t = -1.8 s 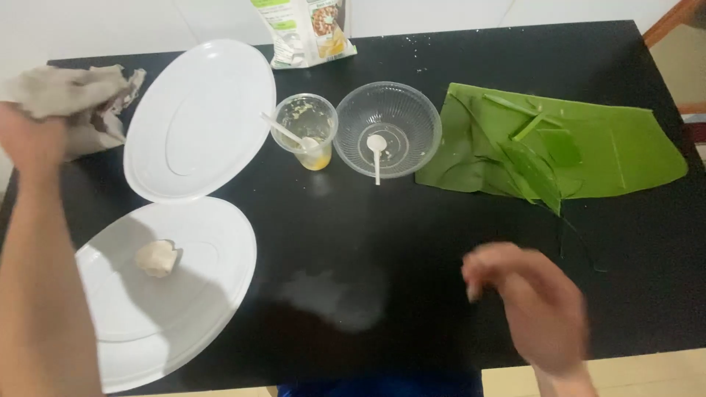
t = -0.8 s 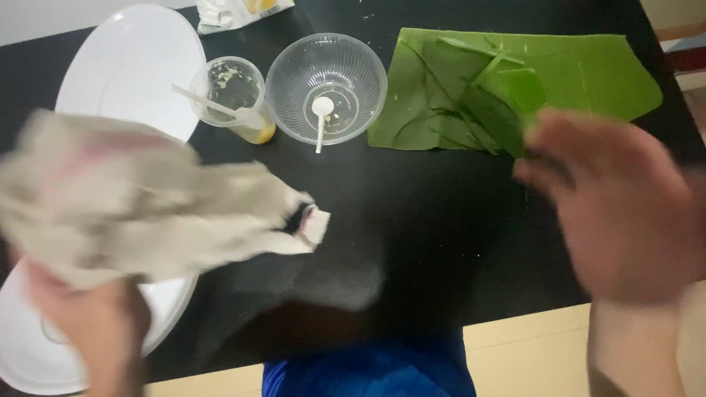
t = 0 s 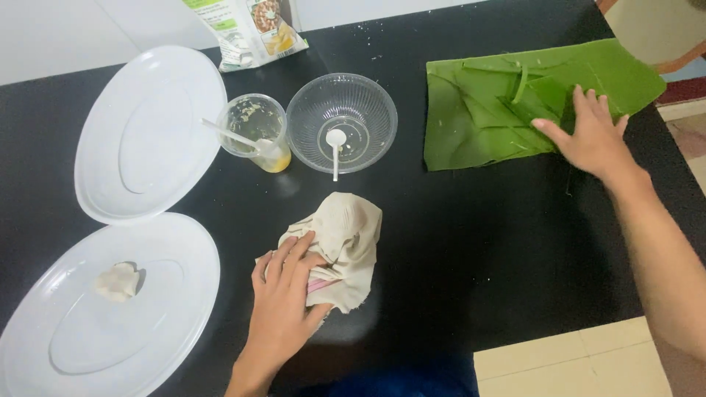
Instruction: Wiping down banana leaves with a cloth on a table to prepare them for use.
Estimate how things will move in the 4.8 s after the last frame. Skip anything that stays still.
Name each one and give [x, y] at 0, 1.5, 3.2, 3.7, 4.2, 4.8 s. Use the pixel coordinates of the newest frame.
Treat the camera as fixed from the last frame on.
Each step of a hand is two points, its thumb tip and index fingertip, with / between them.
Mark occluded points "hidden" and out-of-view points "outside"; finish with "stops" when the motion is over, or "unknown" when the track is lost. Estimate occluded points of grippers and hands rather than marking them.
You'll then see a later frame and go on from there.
beige cloth with pink stripe: [336, 249] [327, 252] [327, 252] [272, 263] [367, 255] [393, 248]
small rectangular banana leaf piece: [502, 110] [500, 113] [544, 90] [434, 243] [352, 254] [354, 252]
large banana leaf with trimmings: [538, 101] [517, 104] stops
left hand: [333, 295]/[325, 263] [332, 302]/[306, 262] [358, 302]/[322, 237] [279, 272]/[262, 253] [368, 287]/[353, 251] [395, 267]/[391, 242]
right hand: [534, 121]/[580, 85] [476, 114]/[473, 95] [590, 103]/[575, 126] [426, 257]/[440, 222] [395, 280]/[390, 261] [390, 292]/[393, 252]

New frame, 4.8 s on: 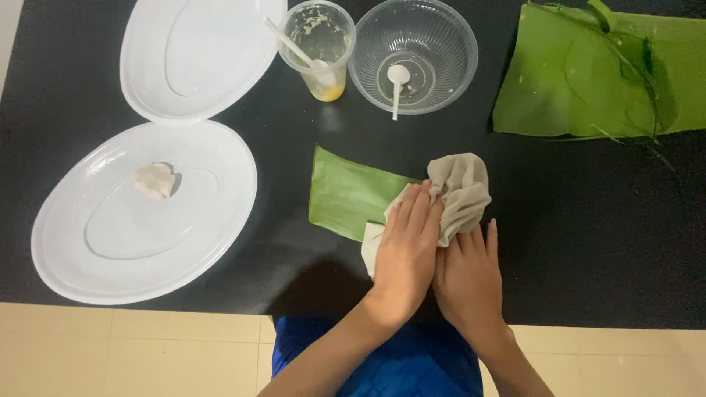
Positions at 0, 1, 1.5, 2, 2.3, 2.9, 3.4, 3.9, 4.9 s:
beige cloth with pink stripe: [443, 205] [338, 170] [300, 159] [299, 167] [356, 187] [437, 216] [380, 161] [330, 138] [455, 197]
small rectangular banana leaf piece: [392, 203] [398, 211] [415, 229] [412, 214] [411, 209] [394, 207] [404, 218] [403, 227] [397, 199]
left hand: [437, 226]/[440, 199] [318, 214]/[334, 167] [287, 214]/[284, 148] [282, 203]/[278, 153] [322, 239]/[336, 186] [426, 238]/[442, 213] [352, 184]/[372, 146] [308, 170]/[318, 136] [448, 230]/[439, 184]
right hand: [426, 250]/[438, 211] [437, 242]/[448, 201] [503, 235]/[460, 188] [384, 258]/[391, 193] [417, 261]/[401, 217] [405, 308]/[392, 274] [408, 305]/[390, 255] [439, 310]/[412, 276] [435, 219]/[440, 180]

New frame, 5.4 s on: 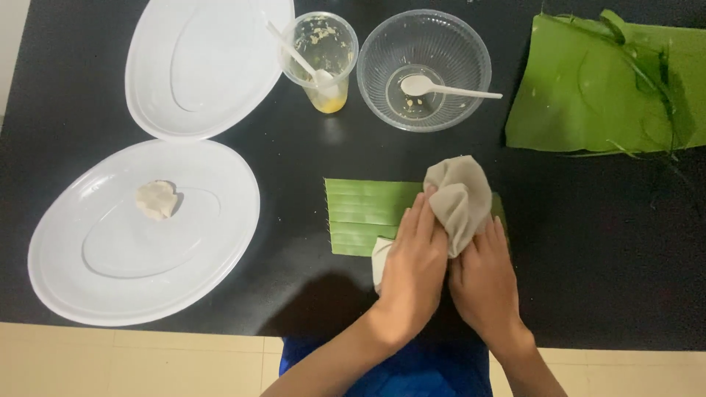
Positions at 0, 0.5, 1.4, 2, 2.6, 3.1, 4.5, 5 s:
beige cloth with pink stripe: [447, 210] [345, 193] [419, 249] [507, 247] [504, 240] [440, 206] [428, 213] [357, 220]
left hand: [428, 243]/[443, 197] [336, 228]/[338, 187] [395, 286]/[402, 265] [448, 325]/[443, 238] [399, 273]/[410, 245] [342, 240]/[341, 244] [334, 242]/[329, 243] [346, 243]/[350, 211]
right hand: [448, 245]/[453, 206] [451, 240]/[462, 198] [414, 339]/[464, 229] [551, 214]/[582, 209] [500, 230]/[519, 213] [423, 203]/[429, 185] [407, 214]/[415, 194] [365, 222]/[349, 196]

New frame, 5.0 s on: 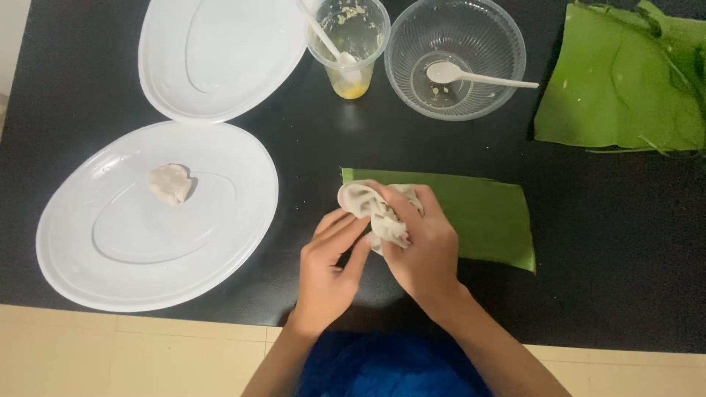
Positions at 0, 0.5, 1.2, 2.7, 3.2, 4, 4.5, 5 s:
beige cloth with pink stripe: [381, 212] [385, 199] [394, 190] [531, 213] [386, 198] [553, 197] [622, 212] [620, 209]
small rectangular banana leaf piece: [439, 216] [440, 214] [446, 211] [458, 212] [466, 215] [462, 214] [459, 221] [462, 234]
left hand: [369, 235]/[375, 202] [369, 244]/[368, 209] [369, 241]/[360, 203] [362, 203]/[367, 210] [393, 238]/[384, 213] [396, 242]/[384, 208] [377, 240]/[404, 222] [387, 230]/[399, 227]
right hand: [389, 214]/[374, 186] [397, 212]/[381, 172] [403, 205]/[397, 172] [520, 207]/[538, 184] [398, 207]/[385, 176] [556, 223]/[567, 180] [615, 220]/[633, 203] [617, 218]/[635, 203]

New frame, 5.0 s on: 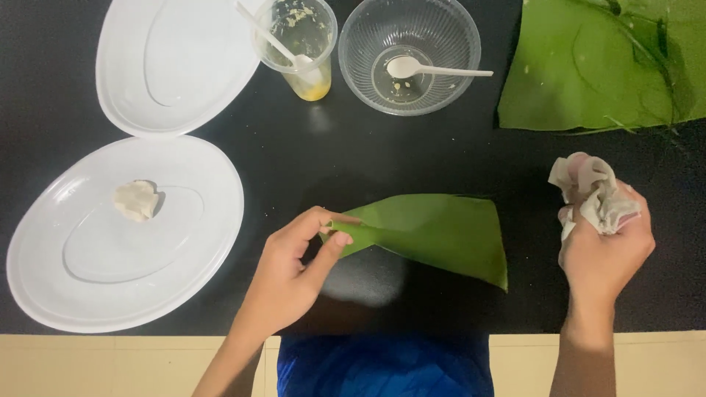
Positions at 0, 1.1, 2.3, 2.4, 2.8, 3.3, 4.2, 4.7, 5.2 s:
beige cloth with pink stripe: [590, 192] [590, 193] [343, 213] [346, 208] [430, 173] [496, 161] [368, 200] [468, 171] [552, 166]
small rectangular banana leaf piece: [425, 232] [423, 233] [415, 198] [414, 195] [407, 198] [413, 199] [416, 194] [410, 200] [417, 196]
left hand: [346, 233]/[360, 229] [370, 253]/[369, 226] [351, 233]/[352, 200] [352, 231]/[350, 200] [351, 227]/[346, 188] [352, 226]/[348, 189] [344, 224]/[335, 187] stops
right hand: [587, 202]/[605, 185] [580, 190]/[596, 187] [341, 225]/[335, 183] [348, 221]/[342, 177] [435, 194]/[442, 150] [500, 181]/[510, 141] [367, 221]/[364, 179] [471, 188]/[476, 150] [557, 177]/[570, 201]

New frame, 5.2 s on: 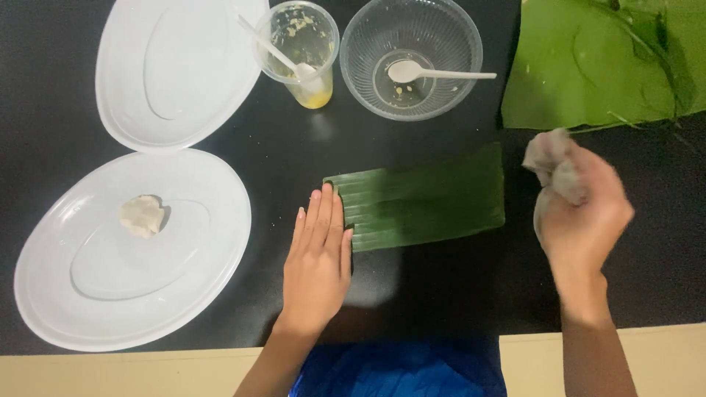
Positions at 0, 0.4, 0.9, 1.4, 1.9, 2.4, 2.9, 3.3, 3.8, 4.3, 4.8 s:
beige cloth with pink stripe: [554, 168] [360, 221] [501, 179] [520, 237] [339, 241] [409, 204] [324, 199] [289, 208] [399, 212] [288, 211] [408, 202]
left hand: [347, 233]/[338, 196] [343, 233]/[337, 195] [346, 233]/[337, 197] [379, 260]/[353, 205] [351, 246]/[329, 210] [420, 225]/[427, 181] [329, 227]/[335, 177] [294, 243]/[295, 187] [412, 236]/[426, 201] [288, 239]/[297, 195] [419, 238]/[421, 189]
right hand: [559, 178]/[573, 203] [354, 229]/[346, 191] [511, 190]/[511, 146] [603, 229]/[494, 216] [439, 223]/[418, 186] [422, 218]/[419, 165] [429, 206]/[423, 164] [430, 205]/[423, 164] [440, 211]/[426, 165] [431, 205]/[427, 163] [436, 213]/[427, 166]

